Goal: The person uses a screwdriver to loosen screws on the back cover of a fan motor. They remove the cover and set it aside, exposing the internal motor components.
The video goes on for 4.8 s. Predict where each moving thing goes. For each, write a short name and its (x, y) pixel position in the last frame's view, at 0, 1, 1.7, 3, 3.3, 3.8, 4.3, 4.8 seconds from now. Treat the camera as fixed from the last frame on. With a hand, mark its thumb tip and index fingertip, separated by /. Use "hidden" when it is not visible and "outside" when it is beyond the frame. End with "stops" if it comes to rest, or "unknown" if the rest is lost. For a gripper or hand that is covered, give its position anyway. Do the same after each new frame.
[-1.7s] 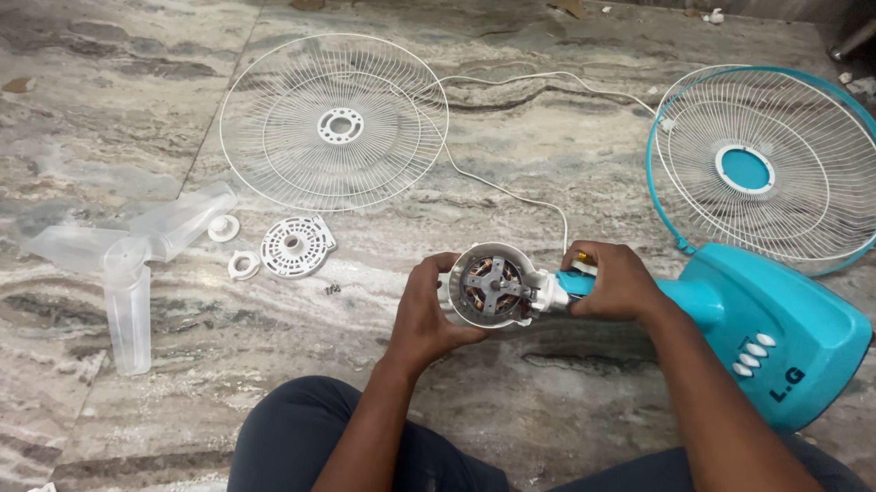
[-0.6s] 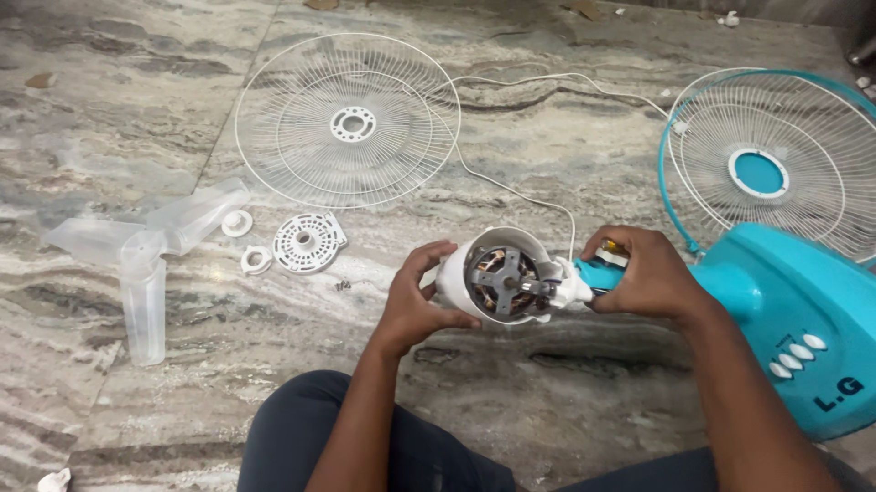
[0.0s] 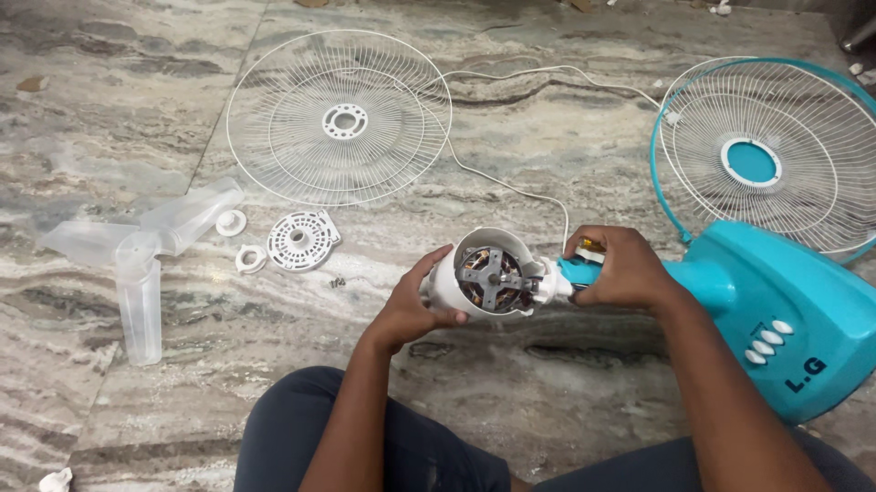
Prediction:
teal table fan body with motor: (719, 292) (712, 290) (717, 281) (712, 288) (712, 288) (695, 275) (674, 261) (670, 265)
left hand: (469, 325)/(453, 246) (466, 288)/(424, 245) (464, 283)/(435, 244) (471, 300)/(432, 242) (473, 300)/(423, 239) (486, 309)/(416, 232) (493, 321)/(420, 226) (489, 327)/(418, 220)

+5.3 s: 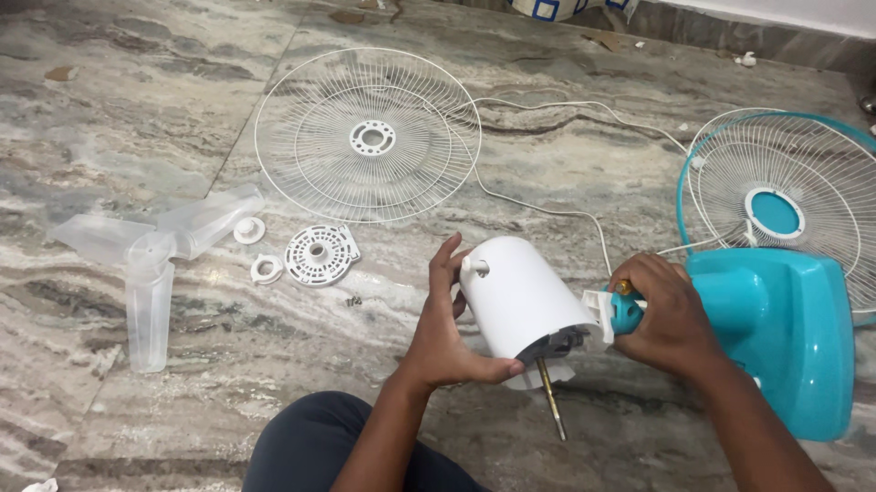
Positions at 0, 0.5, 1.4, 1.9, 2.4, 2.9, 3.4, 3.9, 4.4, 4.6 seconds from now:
teal table fan body with motor: (725, 306) (725, 300) (760, 327) (760, 333) (759, 339) (768, 339) (770, 336) (773, 342) (764, 340) (762, 339)
white plastic motor cover: (520, 299) (517, 294) (514, 290) (517, 289) (518, 284) (521, 287) (522, 291) (521, 293) (503, 291) (500, 291)
left hand: (516, 367)/(456, 238) (509, 366)/(449, 236) (507, 342)/(466, 253) (507, 342)/(466, 254) (507, 338)/(473, 254) (506, 339)/(478, 261) (510, 340)/(473, 255) (503, 335)/(466, 245) (487, 300)/(463, 249) (487, 295)/(461, 255)
right hand: (616, 328)/(618, 293) (608, 337)/(623, 292) (624, 330)/(627, 290) (617, 337)/(624, 294) (610, 350)/(624, 299) (615, 350)/(628, 294) (620, 351)/(630, 296) (628, 356)/(627, 298) stops

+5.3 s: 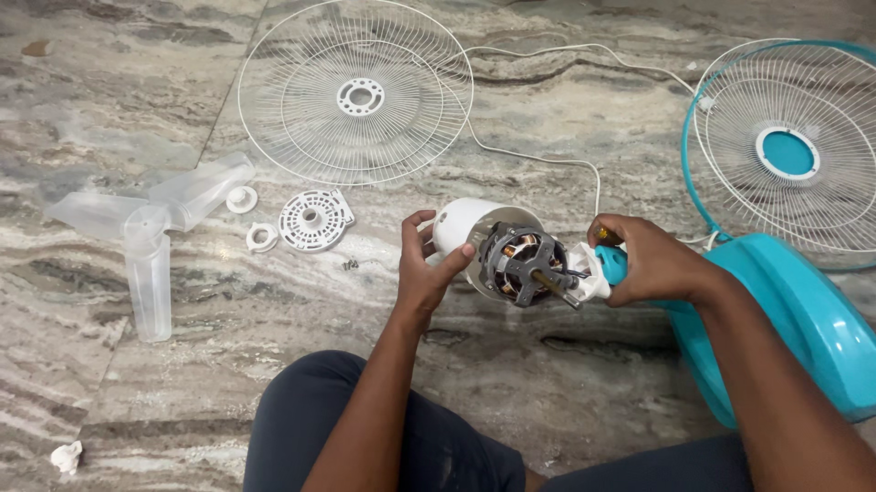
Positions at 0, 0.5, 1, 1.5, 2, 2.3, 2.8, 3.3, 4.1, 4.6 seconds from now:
teal table fan body with motor: (739, 280) (738, 277) (739, 280) (714, 287) (695, 271) (690, 272) stops
white plastic motor cover: (479, 238) (464, 234) (401, 194) (407, 196) (408, 196) (423, 202) (429, 206) (433, 207) (485, 225) (466, 241)
yellow-handled screwdriver: (604, 234) (612, 232) (619, 232) (580, 254) (574, 247) (567, 253) (561, 255) (591, 248) (566, 262) (558, 273)
left hand: (468, 248)/(431, 214) (448, 238)/(408, 212) (366, 217)/(338, 214) (365, 217)/(334, 202) (368, 217)/(333, 204) (381, 217)/(344, 204) (391, 220)/(355, 210) (392, 221)/(366, 207) (441, 231)/(438, 206) (432, 225)/(424, 233)
right hand: (610, 300)/(595, 253) (616, 300)/(604, 250) (616, 301)/(606, 252) (594, 312)/(579, 264) (589, 281)/(575, 250) (587, 287)/(571, 258) (581, 283)/(566, 259) (557, 247)/(585, 243) (526, 258)/(537, 208) (518, 271)/(502, 230)

